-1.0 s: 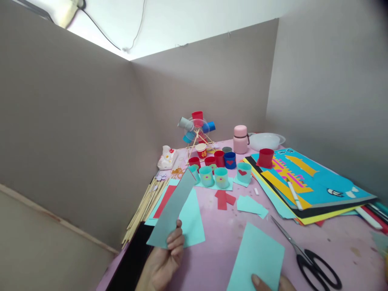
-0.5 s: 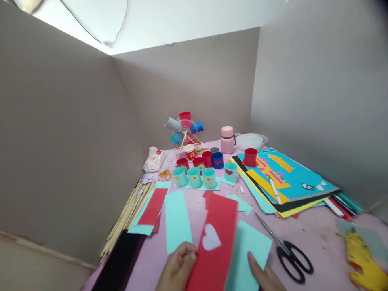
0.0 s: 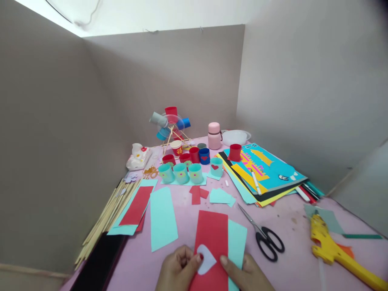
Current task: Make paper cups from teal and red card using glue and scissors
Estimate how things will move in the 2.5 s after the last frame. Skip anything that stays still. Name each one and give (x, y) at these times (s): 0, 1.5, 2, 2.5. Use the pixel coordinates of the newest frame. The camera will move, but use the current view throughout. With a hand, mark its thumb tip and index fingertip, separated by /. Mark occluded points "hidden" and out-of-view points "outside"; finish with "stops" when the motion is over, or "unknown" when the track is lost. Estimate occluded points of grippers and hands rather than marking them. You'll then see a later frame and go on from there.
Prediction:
red card with white heart: (211, 251) (205, 258) (203, 257) (201, 257)
wide teal card piece: (236, 252) (225, 249) stops
left hand: (202, 253)/(193, 268) (158, 248)/(165, 227) (169, 225)/(154, 215) (163, 214)/(157, 212)
right hand: (223, 256)/(209, 252) (226, 246)/(217, 246) unknown

